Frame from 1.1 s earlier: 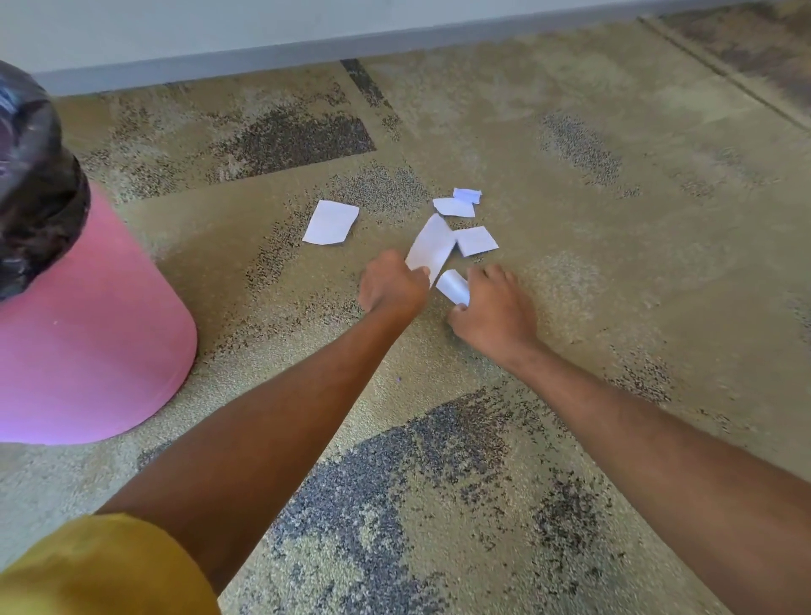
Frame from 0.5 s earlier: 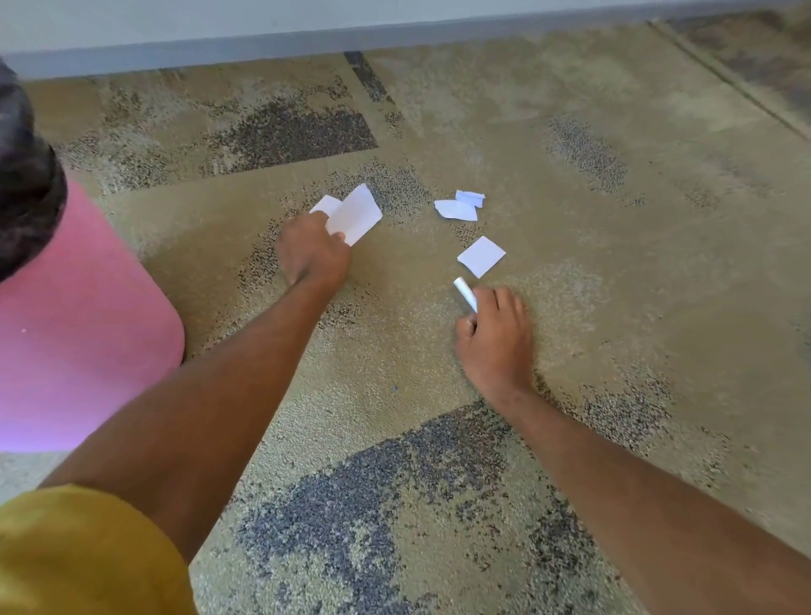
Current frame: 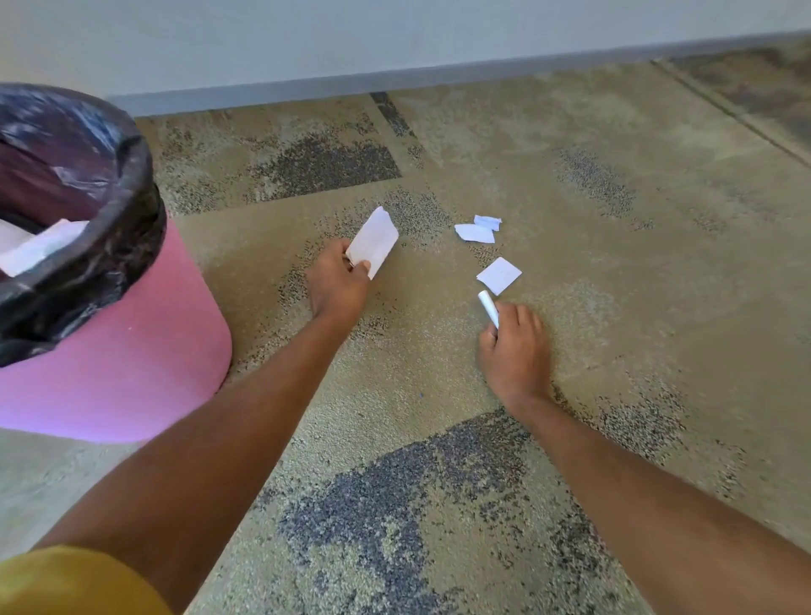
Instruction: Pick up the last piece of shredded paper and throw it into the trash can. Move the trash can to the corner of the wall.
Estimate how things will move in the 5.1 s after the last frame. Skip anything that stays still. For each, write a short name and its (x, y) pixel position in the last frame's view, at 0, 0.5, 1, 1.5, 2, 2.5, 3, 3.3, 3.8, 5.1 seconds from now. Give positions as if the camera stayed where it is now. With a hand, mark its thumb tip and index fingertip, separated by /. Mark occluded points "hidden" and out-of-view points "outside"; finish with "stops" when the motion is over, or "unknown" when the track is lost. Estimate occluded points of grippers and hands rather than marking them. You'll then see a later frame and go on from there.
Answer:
long white paper piece: (373, 242) (405, 274) (72, 80) hidden hidden hidden hidden hidden hidden hidden
curled white paper scrap: (489, 308) (448, 287) (208, 110) hidden hidden hidden hidden hidden hidden hidden
square white paper scrap: (499, 275) (499, 275) (499, 275) (499, 275) (499, 275) (499, 275) (495, 274) (494, 271) (496, 266) (419, 278)
pair of small white paper scraps: (479, 230) (479, 230) (479, 230) (479, 230) (479, 230) (479, 230) (479, 230) (479, 230) (492, 219) hidden
left hand: (365, 264)/(356, 251) (418, 314)/(414, 288) (164, 165)/(144, 115) outside outside/(96, 15) (466, 270)/(469, 275) (453, 299)/(464, 288) (467, 253)/(451, 223) (489, 219)/(491, 214) (408, 300)/(423, 299)
right hand: (492, 328)/(499, 310) (443, 295)/(444, 274) (182, 113)/(185, 100) outside (261, 173)/(266, 184) (503, 337)/(516, 321) (470, 290)/(513, 261) (491, 281)/(509, 270) (497, 279)/(506, 269) (424, 265)/(403, 284)

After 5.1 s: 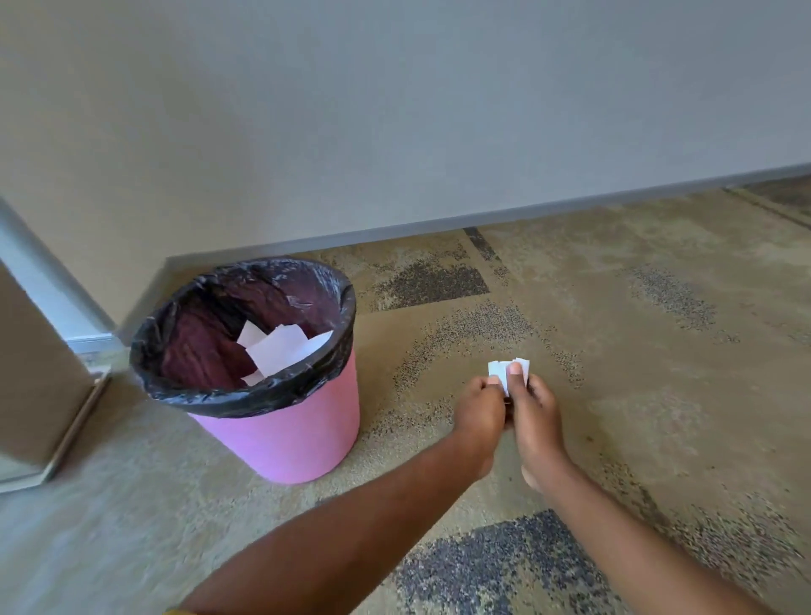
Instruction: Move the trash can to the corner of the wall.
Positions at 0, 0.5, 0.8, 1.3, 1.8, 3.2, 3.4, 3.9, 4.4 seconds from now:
pink trash can with black liner: (260, 370) (260, 370) (260, 370) (260, 370) (260, 370) (270, 351) (256, 326) (199, 233) (173, 204)
square white paper scrap: (509, 375) (381, 278) (251, 293) hidden hidden hidden hidden hidden hidden
left hand: (500, 392)/(512, 393) (323, 227)/(375, 262) (119, 200)/(237, 278) (88, 222)/(170, 292) (163, 266)/(202, 286) (212, 391)/(190, 412) (192, 343)/(163, 373) (128, 229)/(115, 227) (125, 201)/(108, 189)
right hand: (513, 366)/(497, 380) (389, 210)/(375, 246) (277, 187)/(244, 270) (218, 212)/(258, 252) (266, 251)/(274, 262) (279, 358)/(295, 381) (268, 340)/(267, 342) (226, 227)/(232, 235) (197, 207)/(205, 215)

